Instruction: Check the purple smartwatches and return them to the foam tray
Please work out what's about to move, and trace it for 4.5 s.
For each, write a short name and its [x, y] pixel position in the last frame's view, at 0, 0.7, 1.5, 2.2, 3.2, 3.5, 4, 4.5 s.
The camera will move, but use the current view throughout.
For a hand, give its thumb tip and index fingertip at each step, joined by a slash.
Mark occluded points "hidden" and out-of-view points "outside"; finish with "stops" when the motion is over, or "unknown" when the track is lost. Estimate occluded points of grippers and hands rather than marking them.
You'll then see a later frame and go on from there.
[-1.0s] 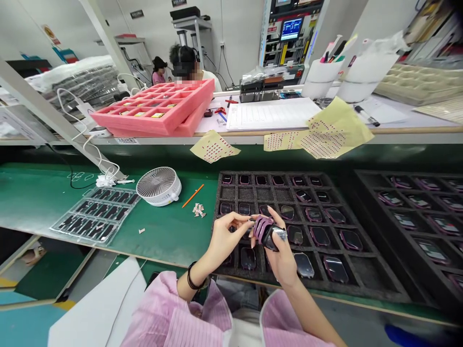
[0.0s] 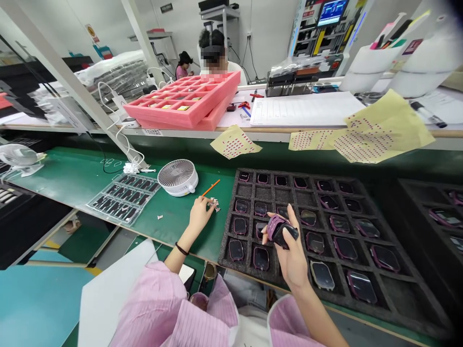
stack of purple smartwatches: [279, 230] [280, 228] [282, 232] [279, 232] [271, 227] [271, 226] [268, 233] [266, 238]
left hand: [214, 206]/[214, 205] [270, 218]/[272, 213] [264, 226]/[275, 219] [262, 232]/[275, 227] [217, 210]/[219, 210] [216, 208]/[218, 210] [259, 237]/[265, 238] [257, 240]/[262, 244]
right hand: [284, 226]/[289, 206] [288, 225]/[293, 203] [286, 232]/[298, 210] [282, 232]/[293, 210] [278, 221]/[278, 203] [281, 218]/[270, 206] [269, 221]/[260, 217] [267, 225]/[259, 234]

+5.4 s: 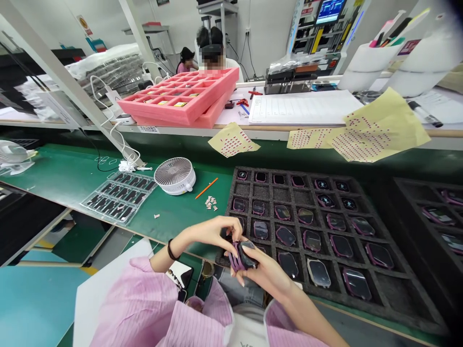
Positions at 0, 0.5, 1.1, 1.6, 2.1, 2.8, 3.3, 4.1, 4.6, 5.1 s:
stack of purple smartwatches: [242, 255] [258, 233] [257, 242] [254, 252] [284, 202] [288, 206] [293, 201] [287, 206] stops
purple smartwatch: hidden hidden hidden hidden hidden hidden [262, 190] [246, 186] stops
left hand: [238, 252]/[233, 240] [214, 208]/[214, 211] [249, 234]/[257, 236] [255, 255]/[250, 240] [281, 216]/[290, 197] [296, 219]/[297, 199] [281, 198]/[269, 189] [253, 189]/[256, 180] [246, 187]/[250, 177] [245, 187]/[252, 178]
right hand: [243, 244]/[231, 238] [262, 223]/[249, 209] [259, 228]/[248, 235] [252, 245]/[241, 247] [275, 205]/[287, 177] [291, 208]/[283, 201] [287, 202]/[282, 195] [279, 208]/[276, 201] stops

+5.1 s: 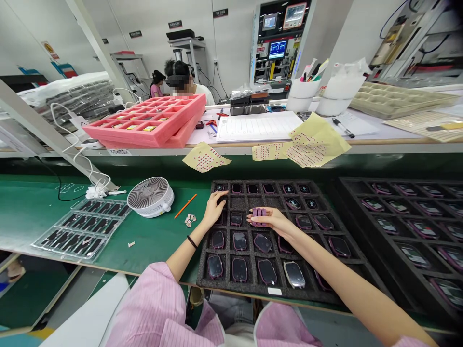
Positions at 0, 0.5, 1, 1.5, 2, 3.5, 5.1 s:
stack of purple smartwatches: hidden hidden hidden hidden hidden [216, 217] [248, 208]
left hand: [223, 201]/[229, 192] [222, 200]/[228, 192] [223, 201]/[228, 192] [263, 230]/[270, 205] [257, 207]/[262, 192] [216, 224]/[223, 214] [249, 205]/[249, 196]
right hand: [252, 220]/[250, 212] [251, 220]/[249, 212] [251, 220]/[250, 212] [257, 214]/[253, 210] [274, 190]/[271, 185] unknown

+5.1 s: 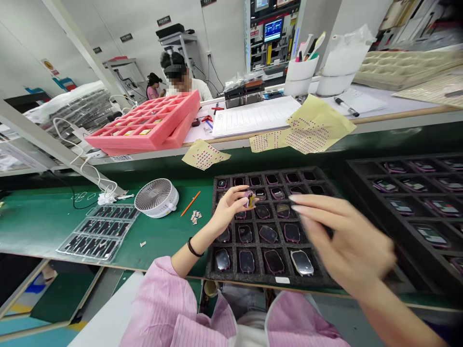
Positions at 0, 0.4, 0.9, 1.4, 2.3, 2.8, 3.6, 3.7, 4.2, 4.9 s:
stack of purple smartwatches: [249, 200] [262, 216] [264, 223] [267, 218] [241, 211] [241, 205] [283, 205] [283, 208] [284, 222] [243, 240]
left hand: [249, 198]/[249, 189] [260, 212]/[266, 202] [260, 219]/[267, 211] [261, 214]/[268, 211] [236, 217]/[246, 213] [248, 213]/[249, 202] [278, 211]/[289, 204] [278, 212]/[292, 208] [282, 228]/[297, 210] [196, 221]/[199, 218]
right hand: [292, 220]/[281, 206] [273, 226]/[266, 216] [269, 233]/[269, 218] [275, 227]/[268, 213] [299, 238]/[290, 226] [309, 250]/[298, 242] [309, 252]/[299, 246] [309, 252]/[298, 244] [296, 233]/[299, 212] [244, 229]/[236, 224]

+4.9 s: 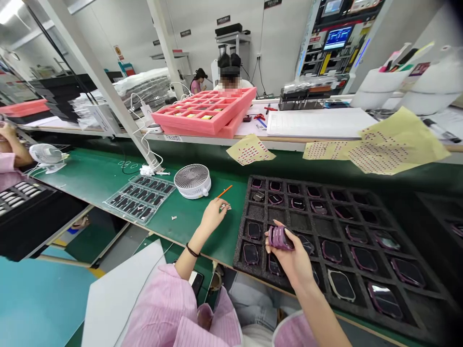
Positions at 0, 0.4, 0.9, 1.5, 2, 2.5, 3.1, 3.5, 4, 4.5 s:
stack of purple smartwatches: [279, 238] [280, 239] [287, 238] [291, 243] [298, 237] [294, 240] [298, 242] [299, 243] [301, 244] [300, 238]
left hand: [229, 208]/[232, 207] [221, 209]/[222, 208] [273, 224]/[275, 222] [274, 236]/[284, 232] [231, 211]/[232, 206] [237, 211]/[237, 210] [286, 231]/[290, 225] [289, 236]/[294, 227] [291, 245]/[294, 229] [226, 213]/[228, 212]
right hand: [284, 229]/[273, 222] [287, 231]/[275, 223] [296, 235]/[289, 219] [292, 245]/[294, 224] [303, 231]/[300, 217] [303, 234]/[299, 218] [301, 237]/[300, 220] [305, 239]/[304, 221] [304, 239]/[308, 220] [310, 230]/[300, 215]

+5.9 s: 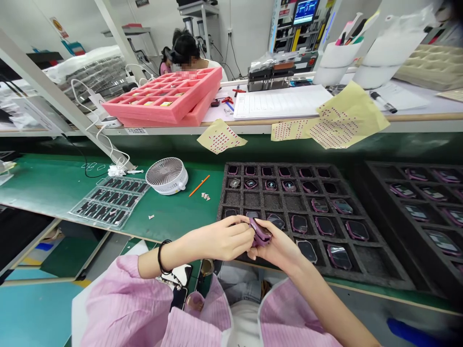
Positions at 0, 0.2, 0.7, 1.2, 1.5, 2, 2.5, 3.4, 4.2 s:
stack of purple smartwatches: [260, 232] [259, 231] [250, 251] [246, 241] [249, 239] [250, 237] [250, 239] [256, 246] [276, 216]
left hand: [250, 243]/[244, 245] [248, 239]/[243, 238] [243, 255]/[239, 243] [219, 206]/[216, 204] [208, 199]/[207, 201] [204, 198]/[203, 199] [239, 231]/[244, 231] [257, 243]/[258, 226] [271, 222]/[283, 212]
right hand: [252, 220]/[242, 219] [252, 220]/[244, 219] [245, 237]/[236, 237] [243, 230]/[235, 221] [247, 225]/[237, 218] [249, 223]/[237, 217] [248, 224]/[238, 228] [253, 231]/[244, 240] [268, 217]/[280, 191]

